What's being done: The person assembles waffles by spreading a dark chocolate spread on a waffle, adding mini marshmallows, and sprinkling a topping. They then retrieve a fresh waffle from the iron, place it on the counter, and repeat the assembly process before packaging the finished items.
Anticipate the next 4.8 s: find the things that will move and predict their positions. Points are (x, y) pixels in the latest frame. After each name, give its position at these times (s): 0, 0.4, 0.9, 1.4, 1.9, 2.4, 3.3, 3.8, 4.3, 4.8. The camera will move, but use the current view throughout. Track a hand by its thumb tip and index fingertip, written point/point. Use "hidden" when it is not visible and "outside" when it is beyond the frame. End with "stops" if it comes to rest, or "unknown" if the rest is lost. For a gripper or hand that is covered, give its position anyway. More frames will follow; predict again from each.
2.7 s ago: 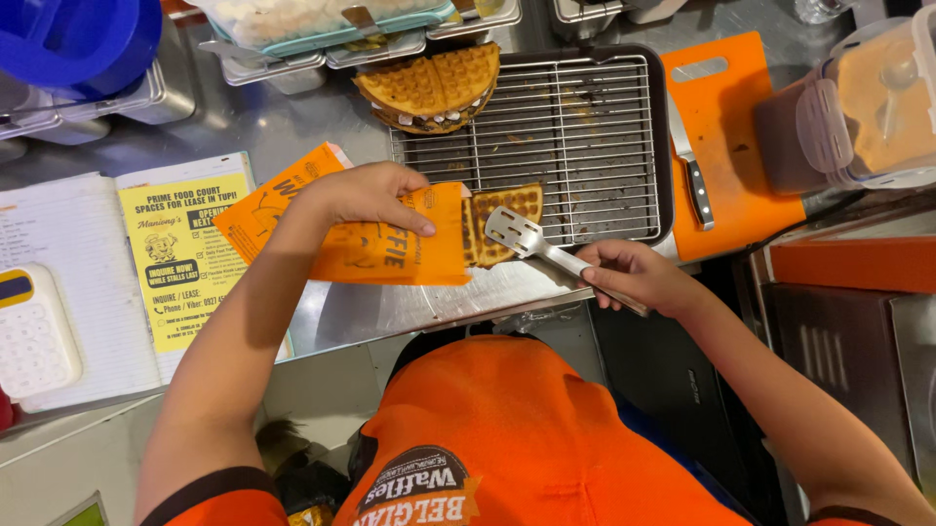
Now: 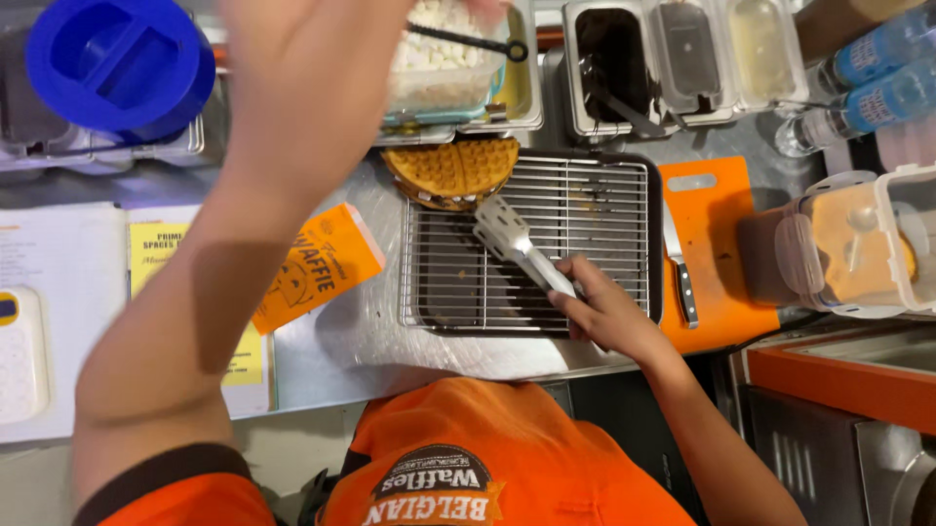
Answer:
metal tongs: (535, 264) (516, 241) (506, 259) (507, 270) (508, 270) (502, 259) (498, 222) (513, 247) (540, 264) (555, 300)
half-round marshmallow-filled waffle: (450, 171) (450, 171) (450, 171) (450, 171) (450, 171) (450, 171) (448, 169) (455, 193) (496, 204) (532, 239)
orange paper waffle bag: (310, 267) (310, 267) (310, 267) (310, 267) (310, 267) (310, 267) (310, 267) (298, 247) (324, 253) (358, 259)
left hand: outside (241, 256)/(241, 230) (251, 263)/(257, 246) (264, 260)/(272, 245) (286, 266)/(295, 253) (289, 263)/(307, 256) (329, 261)/(315, 240) (347, 264)/(309, 214) (361, 219)/(363, 211) (438, 264)/(411, 245)
right hand: (551, 296)/(554, 285) (526, 264)/(529, 251) (528, 277)/(524, 271) (527, 294)/(523, 291) (524, 303)/(522, 295) (515, 276)/(511, 274) (509, 230)/(501, 242) (532, 254)/(526, 266) (560, 289)/(549, 286) (567, 330)/(561, 317)

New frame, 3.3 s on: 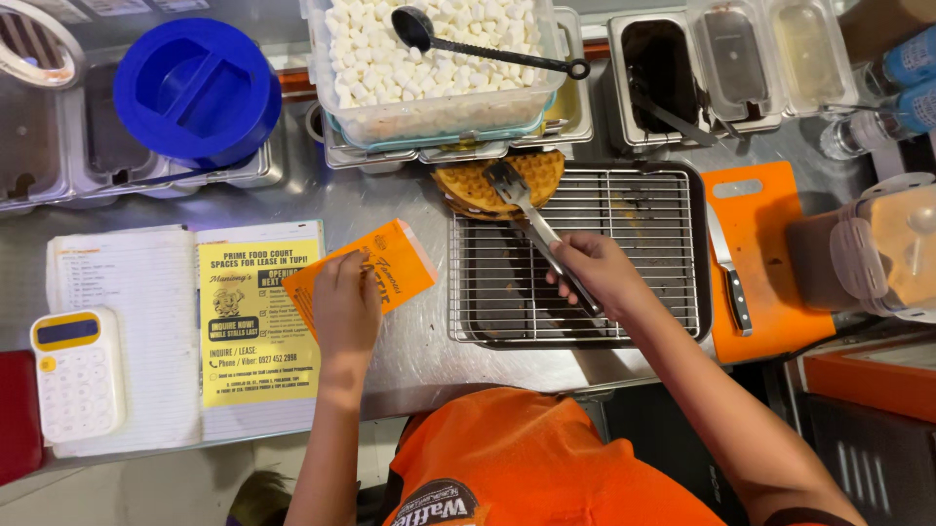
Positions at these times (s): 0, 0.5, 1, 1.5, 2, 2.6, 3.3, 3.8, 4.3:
metal tongs: (543, 234) (558, 259) (585, 276) (600, 312) (562, 322) (538, 326) (560, 366) (612, 343) (615, 278)
half-round marshmallow-filled waffle: (499, 184) (507, 207) (548, 220) (585, 256) (547, 273) (557, 274) (559, 318) (592, 317) (489, 300)
orange paper waffle bag: (361, 279) (363, 268) (390, 270) (420, 271) (424, 266) (477, 257) (485, 312) (521, 322) (476, 328)
left hand: (375, 273)/(362, 253) (391, 275)/(355, 226) (406, 232)/(406, 223) (481, 276)/(455, 257) (451, 250)/(449, 250) (521, 263)/(512, 267) (437, 294)/(444, 264) (459, 314)/(450, 261) (463, 336)/(458, 268)
right hand: (554, 243)/(545, 253) (578, 267)/(571, 278) (606, 302)/(594, 298) (613, 342)/(605, 329) (574, 355)/(571, 342) (543, 362)/(540, 348) (580, 394)/(569, 375) (640, 368)/(635, 353) (688, 312)/(683, 261)

